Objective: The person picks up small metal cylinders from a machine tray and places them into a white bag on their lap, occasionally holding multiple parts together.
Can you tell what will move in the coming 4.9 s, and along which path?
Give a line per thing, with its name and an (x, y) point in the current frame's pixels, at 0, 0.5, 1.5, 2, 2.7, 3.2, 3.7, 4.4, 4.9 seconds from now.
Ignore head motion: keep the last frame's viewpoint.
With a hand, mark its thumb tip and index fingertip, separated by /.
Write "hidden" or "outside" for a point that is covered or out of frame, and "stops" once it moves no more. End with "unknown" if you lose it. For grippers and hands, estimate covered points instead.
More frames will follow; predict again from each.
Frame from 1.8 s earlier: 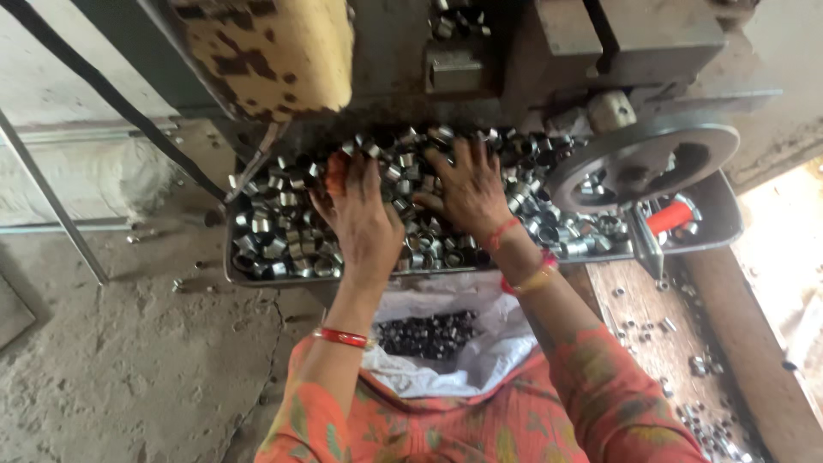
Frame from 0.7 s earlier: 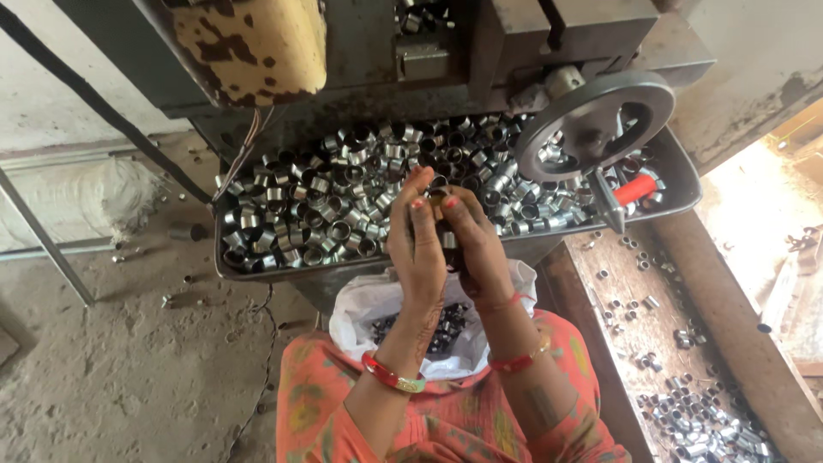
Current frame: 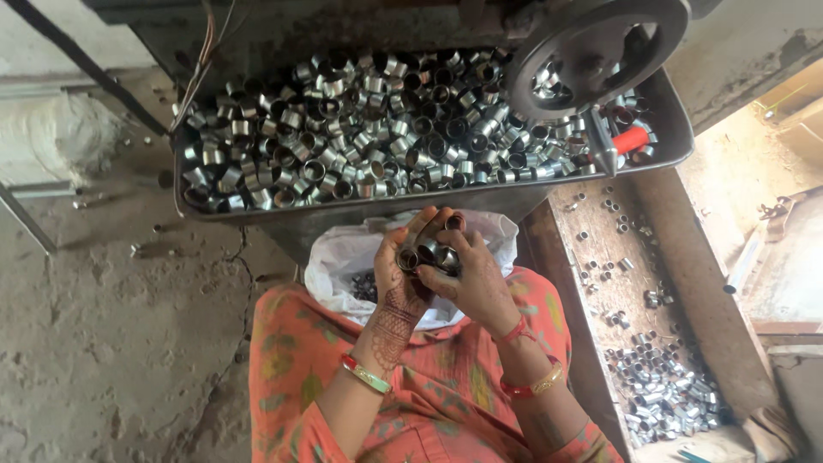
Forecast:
handful of small metal cylinders: (431, 253) (440, 268) (483, 277) (445, 283) (466, 283) (485, 269) (475, 269) (481, 268) (461, 271)
left hand: (402, 231)/(433, 210) (402, 248)/(433, 234) (415, 261)/(418, 252) (415, 262)/(434, 267) (434, 275)/(455, 275) (421, 269)/(446, 267) (464, 287)/(469, 288) (404, 270)/(396, 268) (388, 274)/(399, 271)
right hand: (421, 273)/(440, 238) (443, 286)/(444, 259) (506, 246)/(472, 247) (446, 262)/(445, 251) (494, 248)/(491, 234) (517, 239)/(503, 232) (480, 255)/(477, 236) (511, 243)/(474, 240) (489, 248)/(452, 249)

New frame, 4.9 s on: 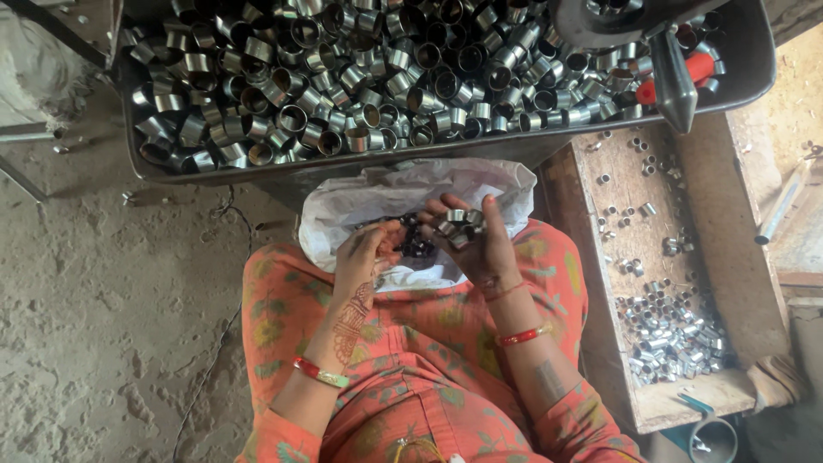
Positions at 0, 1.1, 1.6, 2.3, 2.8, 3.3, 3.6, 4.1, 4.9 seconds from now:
handful of small metal cylinders: hidden hidden (535, 52) (420, 237) (440, 241) (424, 250) (437, 252) (491, 237) hidden
left hand: (378, 231)/(390, 226) (423, 252)/(427, 230) (400, 219)/(418, 212) (408, 222)/(423, 220) (400, 233)/(432, 242) (373, 228)/(409, 225) (381, 232)/(414, 229) (418, 221)/(416, 208) (432, 266)/(450, 264)
right hand: (492, 199)/(449, 201) (481, 60)/(490, 17) (555, 32)/(546, 25) (433, 245)/(429, 231) (470, 216)/(458, 208) (463, 234)/(452, 234) (475, 232)/(463, 231) (497, 222)/(483, 214) (429, 284)/(433, 251)

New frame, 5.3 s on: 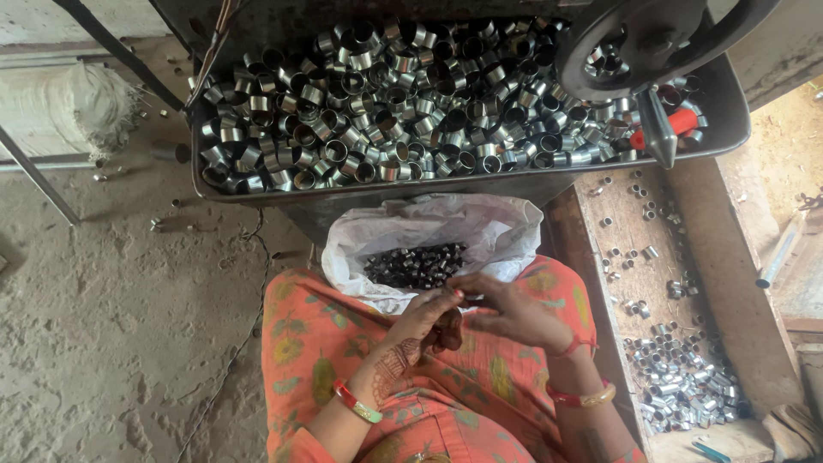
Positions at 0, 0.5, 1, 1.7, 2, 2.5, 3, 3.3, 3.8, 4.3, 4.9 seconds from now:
handful of small metal cylinders: hidden (420, 299) (419, 283) (425, 272) (430, 275) (434, 288) (423, 283) (420, 269) (444, 264) (440, 269) (433, 276)
left hand: (456, 292)/(458, 308) (422, 272)/(439, 280) (419, 259)/(438, 261) (421, 250)/(438, 244) (435, 259)/(448, 251) (432, 271)/(447, 268) (417, 259)/(440, 264) (403, 245)/(432, 240) (435, 263)/(444, 251) (426, 272)/(432, 254) (420, 258)/(436, 254)
right hand: (463, 316)/(455, 279) (481, 142)/(492, 78) (523, 97)/(522, 87) (441, 272)/(428, 216) (445, 268)/(431, 222) (486, 141)/(464, 96) (582, 76)/(579, 74) (549, 133)/(554, 129) (458, 263)/(456, 238) (459, 271)/(456, 240) (484, 257)/(477, 242)

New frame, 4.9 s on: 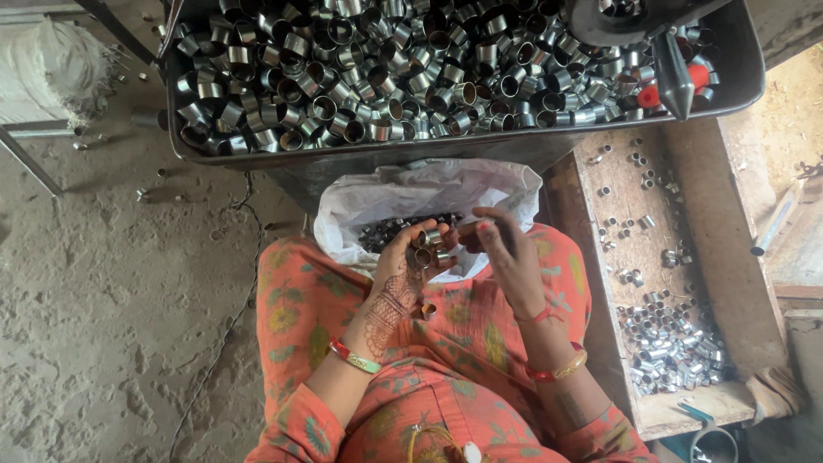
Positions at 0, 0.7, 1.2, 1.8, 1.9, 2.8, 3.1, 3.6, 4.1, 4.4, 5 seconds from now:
handful of small metal cylinders: hidden hidden hidden hidden hidden hidden hidden (544, 62) (418, 240) stops
left hand: (414, 228)/(430, 223) (394, 203)/(404, 203) (398, 223)/(423, 229) (417, 233)/(434, 240) (418, 234)/(435, 240) (440, 246)/(453, 248) (443, 252)/(450, 253) (420, 236)/(440, 242) (403, 214)/(436, 216) (411, 213)/(435, 216) (412, 210)/(438, 214)
right hand: (481, 226)/(474, 211) (418, 318)/(421, 312) (423, 264)/(429, 245) (449, 111)/(446, 89) (449, 108)/(437, 72) (441, 238)/(435, 215) (502, 103)/(518, 50) (529, 63)/(529, 46) (438, 240)/(425, 199) (488, 120)/(522, 45) (487, 119)/(507, 61)

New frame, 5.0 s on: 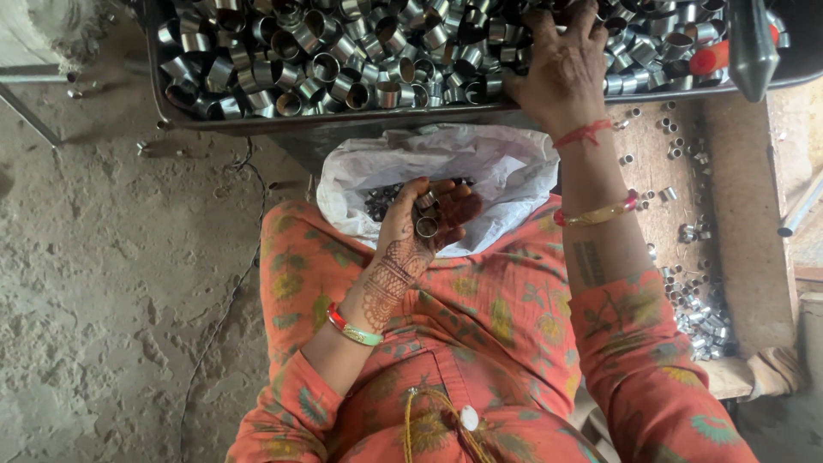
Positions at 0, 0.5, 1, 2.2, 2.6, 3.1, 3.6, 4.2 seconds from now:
handful of small metal cylinders: (426, 216) (428, 211) (433, 202) (457, 211) (450, 196) (427, 195) hidden hidden
left hand: (422, 180)/(450, 185) (424, 177)/(451, 180) (413, 173)/(448, 168) (468, 224)/(472, 202) (448, 207)/(456, 194) (420, 211)/(426, 166) (425, 216)/(437, 185) (402, 211)/(413, 201)
right hand: (509, 77)/(538, 6) (584, 16)/outside (485, 181)/(473, 158) (480, 234)/(485, 188) (494, 216)/(491, 187) (546, 178)/(558, 149) (473, 87)/outside (477, 91)/outside

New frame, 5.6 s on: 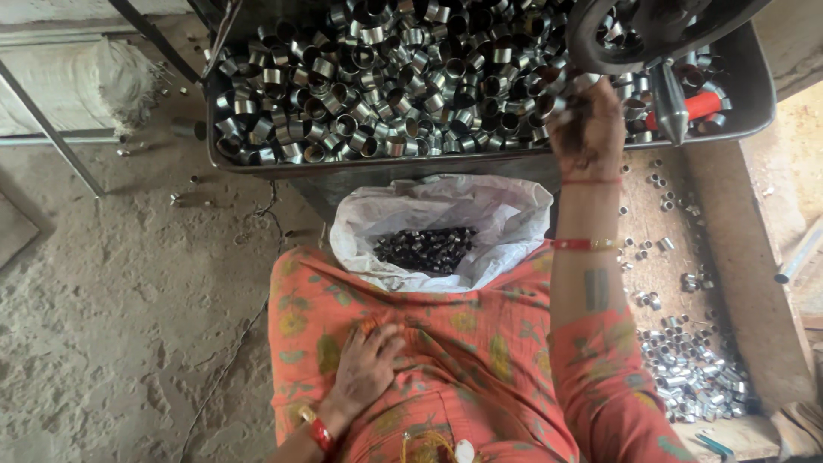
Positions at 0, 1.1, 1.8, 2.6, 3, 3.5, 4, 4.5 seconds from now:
handful of small metal cylinders: (566, 98) (491, 274) (446, 257) (464, 276) (438, 288) (428, 286) (421, 273) (444, 275)
handful of small metal cylinders: hidden hidden hidden hidden hidden hidden (611, 107) (498, 278)
left hand: (405, 363)/(403, 339) (453, 262)/(476, 258) (418, 223)/(456, 225) (445, 240)/(472, 251) (433, 266)/(447, 258) (423, 263)/(440, 258) (403, 248)/(429, 239) (467, 282)/(470, 250)
right hand: (579, 74)/(575, 64) (529, 276)/(517, 237) (540, 285)/(530, 251) (457, 300)/(473, 245) (539, 92)/(587, 35) (562, 54)/(581, 30) (645, 94)/(618, 96) (504, 253)/(488, 255)

